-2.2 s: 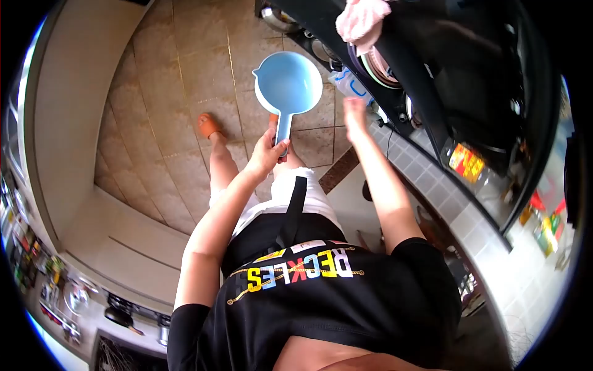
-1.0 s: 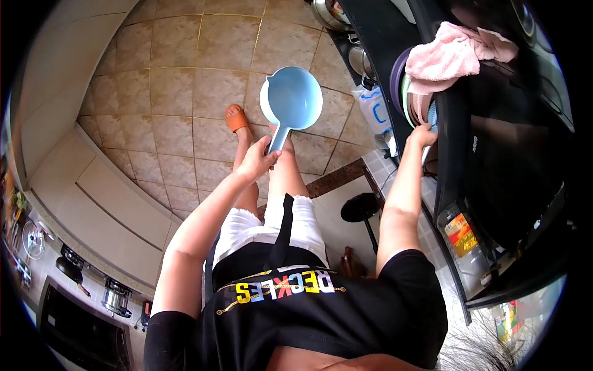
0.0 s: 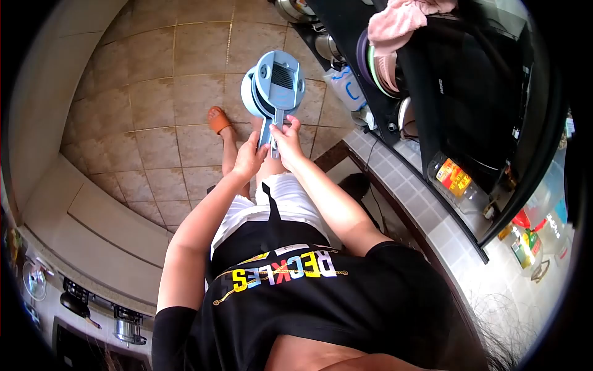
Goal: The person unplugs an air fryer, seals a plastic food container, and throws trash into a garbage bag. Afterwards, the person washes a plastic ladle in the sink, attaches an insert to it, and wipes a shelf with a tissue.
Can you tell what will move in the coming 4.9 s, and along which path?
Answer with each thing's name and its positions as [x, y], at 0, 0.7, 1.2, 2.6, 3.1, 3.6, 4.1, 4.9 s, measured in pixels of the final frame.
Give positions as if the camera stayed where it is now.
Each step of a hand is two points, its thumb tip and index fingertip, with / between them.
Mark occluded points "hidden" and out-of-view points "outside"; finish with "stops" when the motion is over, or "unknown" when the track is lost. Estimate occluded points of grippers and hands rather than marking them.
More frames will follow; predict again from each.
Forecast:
light blue plastic ladle: [258, 94] [356, 89] [392, 84] hidden hidden hidden hidden hidden
blue strainer and grater insert: [279, 83] [379, 93] [397, 80] hidden hidden hidden hidden hidden
left hand: [269, 147]/[263, 141] [302, 122]/[297, 118] [246, 133]/[243, 132] [44, 94]/[40, 86] unknown
right hand: [272, 127]/[286, 118] [353, 117]/[348, 113] [400, 77]/[396, 74] [181, 14]/[181, 10] unknown

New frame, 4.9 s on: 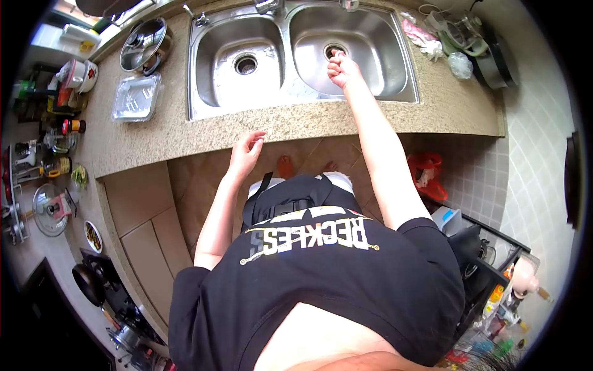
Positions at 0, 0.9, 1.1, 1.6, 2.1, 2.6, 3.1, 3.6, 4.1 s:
crumpled white tissue: [336, 56] [345, 98] [357, 135] [388, 233] [392, 264] [400, 252] [427, 251] [413, 247] [418, 250]
left hand: [261, 140]/[264, 134] [340, 106]/[341, 95] [360, 141]/[358, 136] [389, 229]/[389, 228] [397, 263]/[394, 262] [380, 249]/[379, 248] [370, 262]/[370, 260] [379, 260]/[378, 258] [373, 261]/[372, 259]
right hand: [339, 50]/[333, 52] [348, 89]/[338, 85] [360, 130]/[352, 126] [392, 234]/[394, 233] [392, 264]/[392, 261] [402, 251]/[403, 251] [427, 250]/[428, 251] [414, 247]/[414, 246] [418, 251]/[418, 252]

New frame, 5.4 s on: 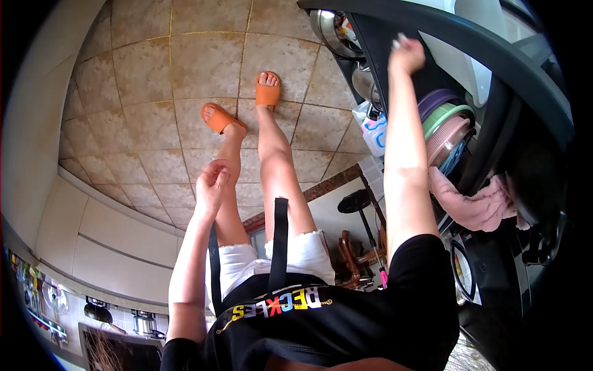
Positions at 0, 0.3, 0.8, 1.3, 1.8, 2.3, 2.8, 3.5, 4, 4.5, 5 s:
crumpled white tissue: [398, 42] [345, 61] [343, 45] [426, 88] [392, 105] [396, 133] [402, 100] [404, 135] [403, 132] [360, 80] [402, 131]
left hand: [225, 168]/[228, 161] [228, 169]/[231, 161] [227, 170]/[231, 163] [219, 174]/[221, 167] [220, 166]/[223, 158] [218, 172]/[220, 165] [222, 175]/[224, 168] [221, 175]/[223, 169] [224, 176]/[227, 169] [213, 176]/[216, 169] [221, 174]/[223, 168]
right hand: [402, 40]/[403, 43] [346, 60]/[348, 60] [348, 45]/[350, 45] [429, 90]/[431, 88] [391, 108]/[393, 107] [401, 135]/[399, 134] [402, 100]/[404, 99] [403, 135]/[405, 135] [402, 133]/[403, 132] [363, 82]/[363, 78] [402, 130]/[404, 130]

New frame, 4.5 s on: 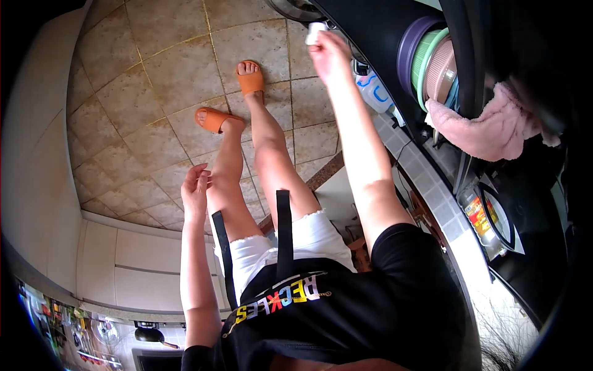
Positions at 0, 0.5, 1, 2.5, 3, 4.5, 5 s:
crumpled white tissue: [316, 33] [395, 77] [270, 5] [347, 17] [156, 106] hidden outside
left hand: [204, 173]/[206, 166] [212, 169]/[214, 163] [208, 167]/[211, 159] [207, 173]/[209, 166] [181, 179]/[183, 168] [170, 205]/[173, 195] [185, 193]/[188, 185]
right hand: [320, 34]/[319, 30] [395, 77]/[397, 76] [276, 4]/[277, 3] [348, 19]/[350, 18] [164, 99]/[152, 91] outside outside

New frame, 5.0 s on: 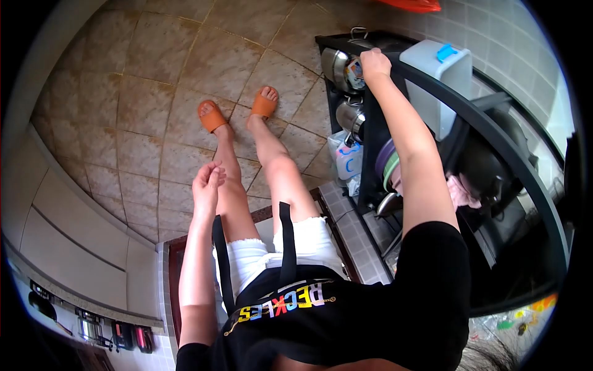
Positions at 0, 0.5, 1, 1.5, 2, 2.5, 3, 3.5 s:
crumpled white tissue: [373, 51] [298, 92] hidden hidden hidden hidden hidden hidden
left hand: [217, 169]/[220, 163] [216, 175]/[220, 169] [215, 192]/[218, 184] [169, 255]/[165, 238] [105, 310]/[99, 295] [41, 282]/[40, 270] unknown
right hand: [370, 62]/[370, 60] [298, 90]/[299, 88] [399, 7]/[409, 0] [308, 190]/[306, 184] [237, 179]/[232, 161] [91, 99]/[98, 82] unknown

